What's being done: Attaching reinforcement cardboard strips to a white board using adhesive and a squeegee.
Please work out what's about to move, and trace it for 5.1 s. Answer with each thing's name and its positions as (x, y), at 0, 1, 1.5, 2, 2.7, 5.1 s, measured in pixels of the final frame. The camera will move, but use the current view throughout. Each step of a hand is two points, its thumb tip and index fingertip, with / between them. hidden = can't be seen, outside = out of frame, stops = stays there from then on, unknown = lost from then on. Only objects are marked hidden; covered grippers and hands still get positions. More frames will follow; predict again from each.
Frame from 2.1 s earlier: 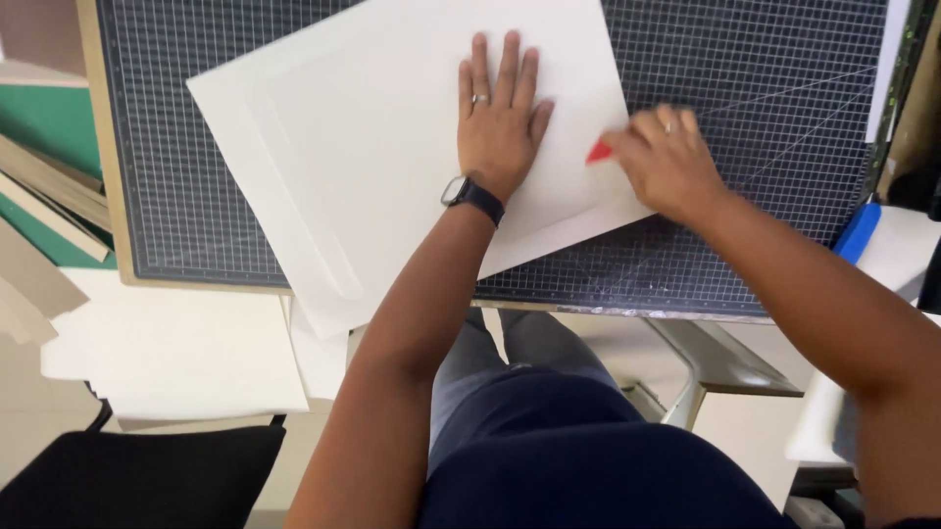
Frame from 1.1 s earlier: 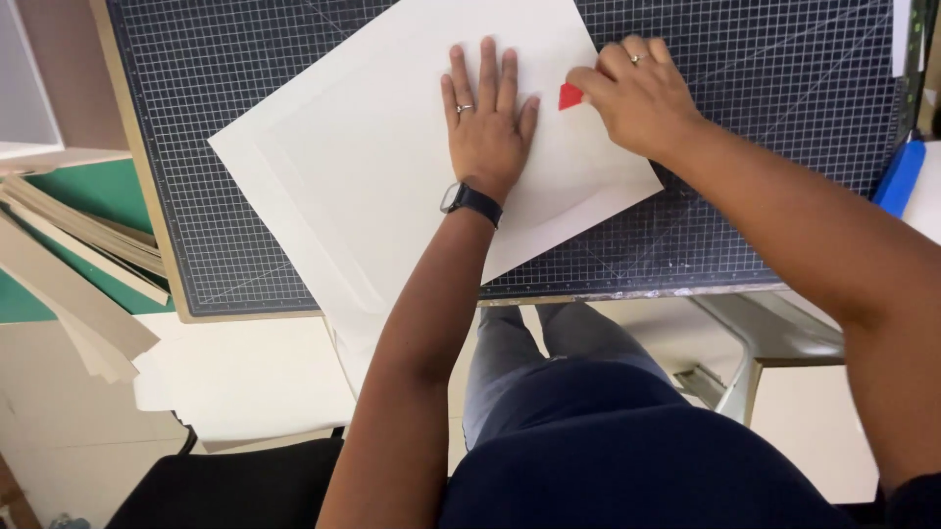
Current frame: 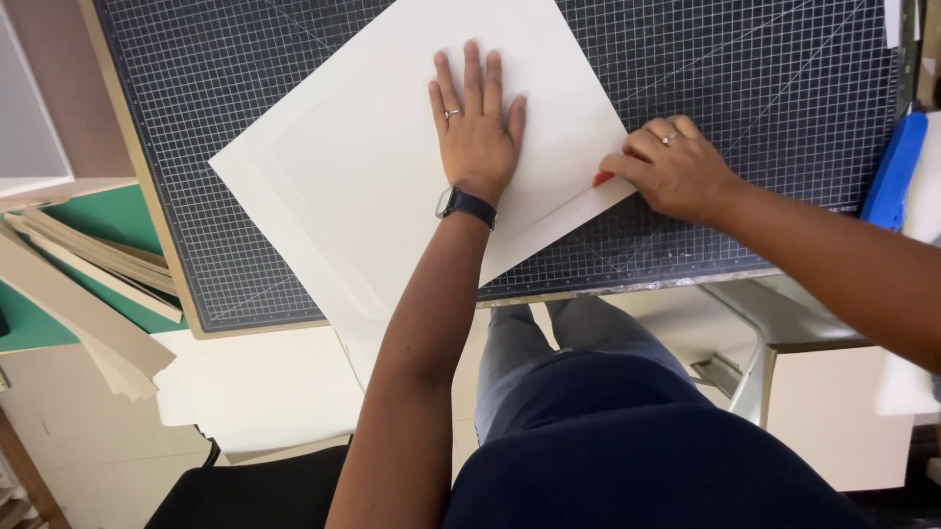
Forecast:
red squeegee: (604, 176) (592, 164) (586, 159) (614, 119) (549, 21) (490, 7)
left hand: (520, 99)/(491, 53) (520, 94)/(489, 47) (515, 96)/(485, 50) (519, 95)/(497, 45) (521, 94)/(498, 48) (502, 93)/(472, 51)

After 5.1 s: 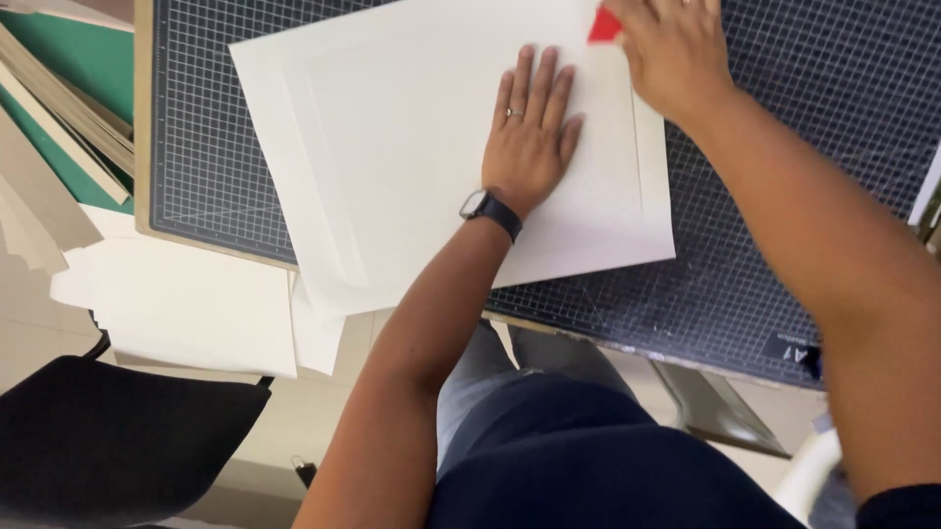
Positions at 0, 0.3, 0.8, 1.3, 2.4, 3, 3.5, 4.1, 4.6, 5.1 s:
red squeegee: (606, 25) (627, 210) (629, 209) (631, 228) hidden (614, 196) (406, 148) (362, 169) (359, 133) outside
white paper-covered board: (460, 135) (460, 135) (460, 135) (460, 135) (460, 135) (460, 135) (445, 123) (431, 94) (431, 94) (439, 91)
left hand: (579, 114)/(569, 60) (577, 113)/(568, 58) (579, 111)/(569, 58) (579, 112)/(569, 58) (573, 215)/(580, 170) (562, 221)/(564, 176) (466, 256)/(424, 201) (423, 274)/(394, 221) (425, 268)/(398, 221) (415, 276)/(387, 232)
right hand: (636, 49)/(612, 31) (656, 200)/(631, 196) (653, 207)/(630, 203) (652, 224)/(629, 214) unknown

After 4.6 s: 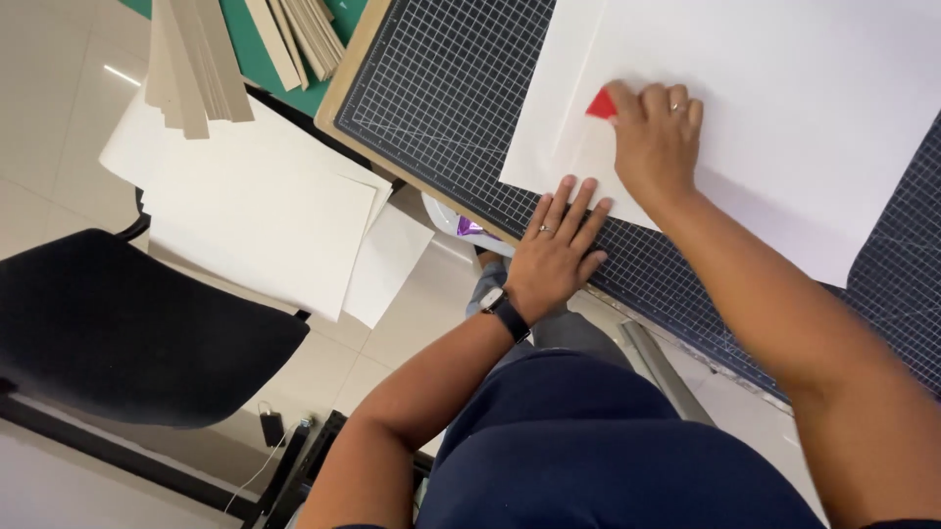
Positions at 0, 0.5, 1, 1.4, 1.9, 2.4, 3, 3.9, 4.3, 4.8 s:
red squeegee: (603, 104) outside (832, 202) (768, 79) (628, 0) (619, 13) (622, 48) (624, 23) (629, 14) (608, 42)
white paper-covered board: (728, 96) (741, 91) (732, 128) (736, 129) (742, 135) stops
left hand: (610, 250)/(611, 198) (619, 254)/(615, 205) (653, 130)/(625, 69) (698, 114)/(678, 61) (700, 130)/(703, 83) (724, 138)/(704, 89) (724, 138)/(709, 90) (728, 141)/(708, 91) (728, 139)/(706, 91) (703, 154)/(706, 122)
right hand: (622, 122)/(607, 104) (788, 16)/outside (841, 205)/(856, 172) (760, 96)/(788, 38) (648, 2)/outside (636, 21)/outside (642, 37)/(629, 17) (642, 26)/(636, 7) (650, 24)/(637, 2) (653, 38)/(631, 8)

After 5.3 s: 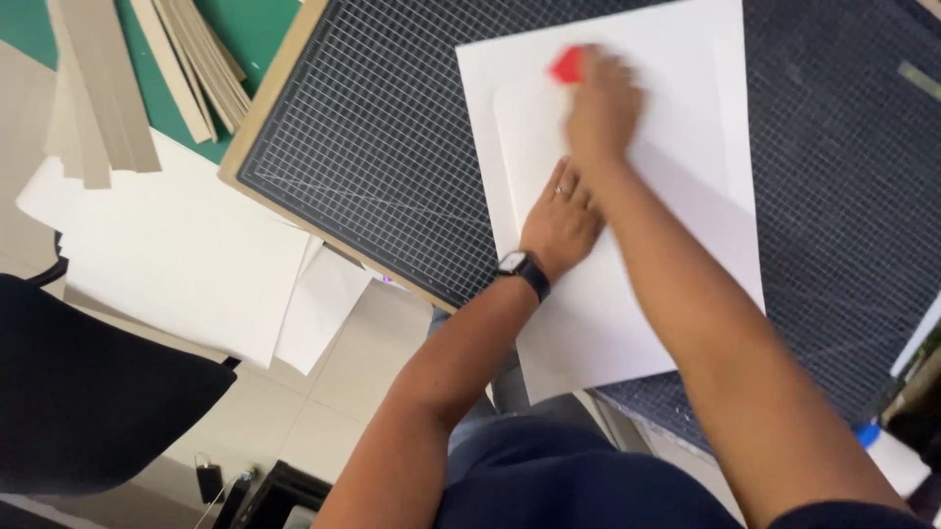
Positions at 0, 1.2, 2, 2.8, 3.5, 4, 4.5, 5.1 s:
red squeegee: (568, 65) (712, 16) (687, 31) (502, 70) (478, 62) (503, 112) (508, 102) (606, 116)
right hand: (590, 90)/(596, 48) (716, 40)/(736, 5) (694, 38)/(685, 25) (523, 72)/(518, 53) (506, 74)/(498, 56) (525, 106)/(519, 91) (531, 99)/(523, 84) (620, 109)/(620, 95)

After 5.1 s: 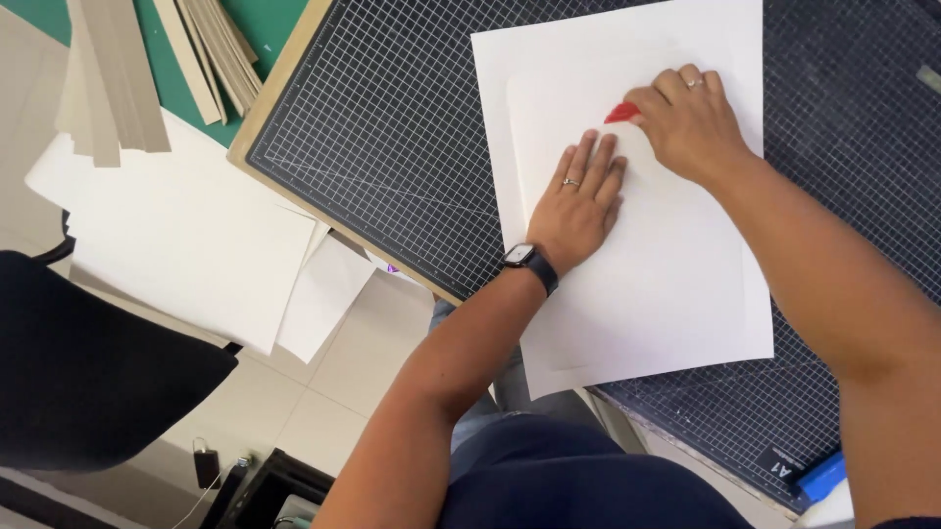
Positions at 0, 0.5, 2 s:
red squeegee: (622, 113) (664, 72) (889, 319)
left hand: (621, 198)/(624, 160) (622, 198)/(624, 157) (506, 332)/(496, 313)
right hand: (636, 107)/(636, 92) (684, 83)/(668, 71) (732, 255)/(758, 225)

